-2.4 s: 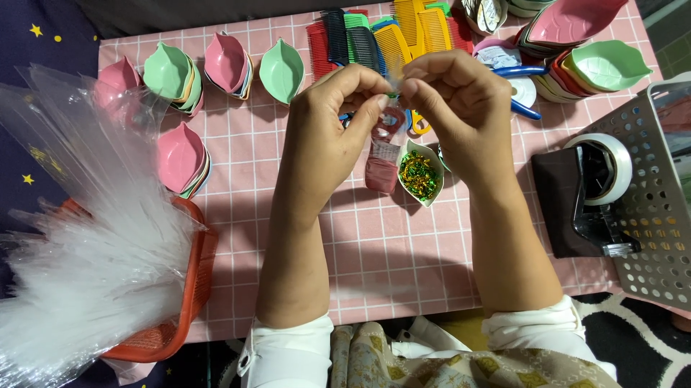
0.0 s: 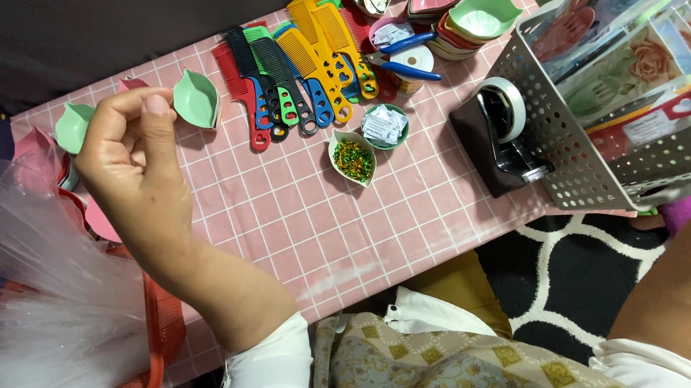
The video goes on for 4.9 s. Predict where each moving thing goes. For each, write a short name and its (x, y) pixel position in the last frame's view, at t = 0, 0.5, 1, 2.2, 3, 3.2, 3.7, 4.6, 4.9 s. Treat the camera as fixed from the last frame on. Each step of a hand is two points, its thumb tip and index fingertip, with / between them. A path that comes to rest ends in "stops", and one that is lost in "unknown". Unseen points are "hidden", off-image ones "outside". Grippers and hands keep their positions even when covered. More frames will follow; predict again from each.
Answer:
clear plastic sleeve: hidden hidden hidden hidden hidden outside (211, 127) (237, 112) (199, 140)

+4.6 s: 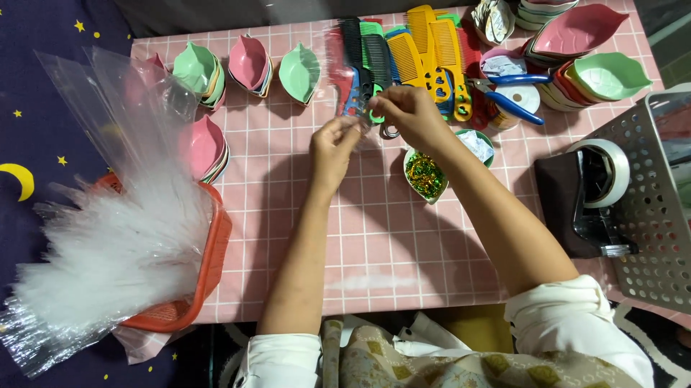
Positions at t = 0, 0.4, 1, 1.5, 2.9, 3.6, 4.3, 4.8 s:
clear plastic sleeve: (348, 92) (297, 107) (300, 104) (302, 107) (295, 104) (300, 102) stops
blue plastic comb: (393, 73) (393, 73) (399, 83) (406, 63) (421, 122) (412, 134) (421, 130) (413, 134)
yellow plastic comb: (413, 74) (413, 74) (413, 76) (423, 62) (438, 78) stops
left hand: (363, 127)/(365, 119) (330, 122)/(332, 126) (343, 123)/(343, 125) (336, 123)/(341, 116) (318, 118)/(323, 118) (327, 118)/(327, 115) (331, 119)/(335, 117) (340, 122)/(340, 118)
right hand: (371, 105)/(369, 112) (358, 104)/(357, 98) (405, 104)/(418, 98) (414, 102)/(423, 93) (440, 158)/(444, 134) (427, 167)/(429, 145) (434, 165)/(439, 146) (429, 168)/(431, 151)

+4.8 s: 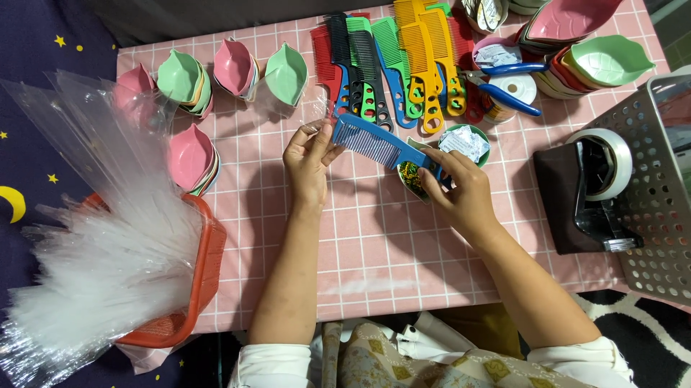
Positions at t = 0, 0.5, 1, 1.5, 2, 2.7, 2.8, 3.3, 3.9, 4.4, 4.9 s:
clear plastic sleeve: (286, 106) (287, 105) (289, 105) (288, 106) (312, 111) (362, 141) (372, 136) (370, 139) (367, 141) stops
blue plastic comb: (387, 145) (387, 143) (386, 146) (373, 138) (371, 129) (372, 142) (364, 136) (361, 138) (358, 140) (355, 143) (354, 144)
small white paper label: hidden hidden hidden hidden hidden hidden hidden (472, 148) (442, 133) (411, 131) (398, 136)
left hand: (326, 127)/(326, 122) (338, 129)/(336, 125) (331, 128)/(330, 118) (323, 127)/(321, 117) (371, 146)/(368, 141) (366, 133)/(366, 134) (357, 129)/(357, 129) (349, 133)/(350, 122) (347, 134)/(348, 126) (358, 137)/(359, 131) (359, 137)/(362, 135)
right hand: (418, 170)/(420, 152) (418, 170)/(420, 152) (420, 171)/(421, 151) (434, 172)/(432, 157) (436, 164)/(434, 158) (455, 146)/(456, 145) (472, 136)/(475, 132) (457, 152)/(468, 138) (453, 130)/(456, 115) (424, 128)/(429, 120) (416, 136)/(417, 128)

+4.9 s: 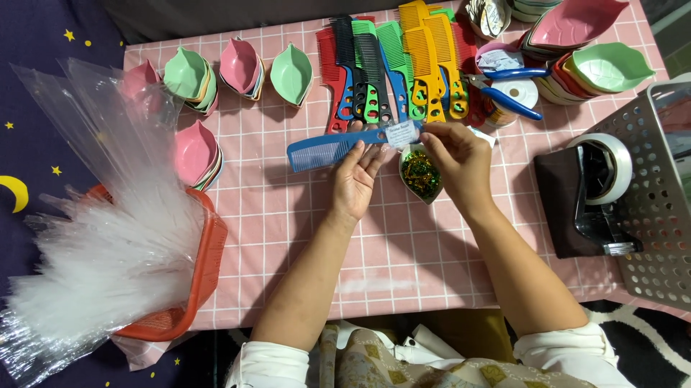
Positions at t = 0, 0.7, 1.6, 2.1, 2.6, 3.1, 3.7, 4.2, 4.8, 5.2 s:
clear plastic sleeve: (365, 142) (393, 116) (387, 145) (399, 133) (380, 166) (386, 159) (384, 162) (392, 157) (402, 155) (398, 149)
blue plastic comb: (356, 142) (384, 115) (381, 154) (387, 147) (380, 181) (388, 177) (381, 178) (390, 172) (400, 167) (395, 162)
small white paper label: (401, 135) (449, 110) (409, 107) (412, 115) (385, 145) (387, 143) (390, 144) (399, 142) (411, 140) (403, 135)
left hand: (362, 136)/(365, 134) (286, 127)/(299, 119) (372, 182)/(379, 172) (374, 176)/(380, 171) (373, 133)/(365, 105) (370, 104)/(370, 105) (376, 103)/(385, 86) (391, 107)/(398, 79) (406, 117)/(401, 113) (391, 112)/(393, 105)
right hand: (418, 135)/(419, 127) (464, 105)/(469, 97) (427, 94)/(421, 85) (431, 92)/(456, 35) (383, 128)/(381, 122) (377, 108)/(377, 98) (378, 101)/(381, 87) (405, 86)/(399, 85) (411, 94)/(412, 93) (403, 102)/(406, 91)

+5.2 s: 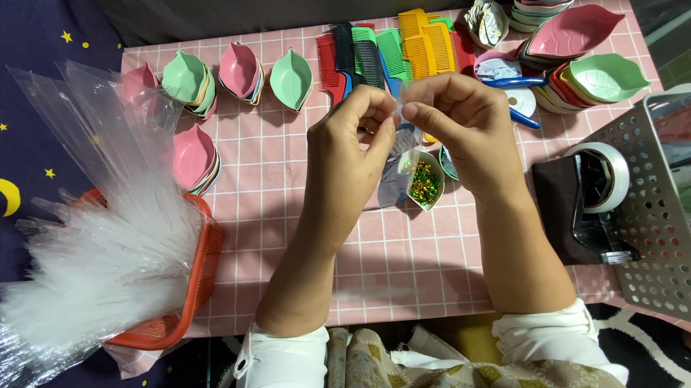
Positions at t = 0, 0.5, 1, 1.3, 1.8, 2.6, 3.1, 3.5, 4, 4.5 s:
clear plastic sleeve: (398, 157) (394, 150) (396, 147) (395, 144) (398, 149) (412, 153) (422, 157) (406, 160) (405, 143) (400, 155)
blue plastic comb: (395, 170) (391, 167) (393, 162) (391, 158) (395, 163) (408, 169) (417, 171) (403, 176) (400, 174) (397, 171)
left hand: (392, 120)/(394, 113) (386, 108)/(387, 111) (386, 100)/(388, 105) (387, 112)/(390, 114) (391, 106)/(395, 103) (406, 124)/(407, 98) (411, 138)/(417, 128) (398, 122)/(399, 120) (391, 131)/(393, 123) (390, 120)/(390, 122)
right hand: (404, 111)/(407, 100) (398, 118)/(403, 115) (406, 117)/(411, 108) (405, 117)/(410, 103) (400, 124)/(404, 110) (424, 113)/(422, 74) (424, 110)/(430, 108) (409, 122)/(410, 101) (408, 115)/(414, 114) (405, 123)/(410, 115)

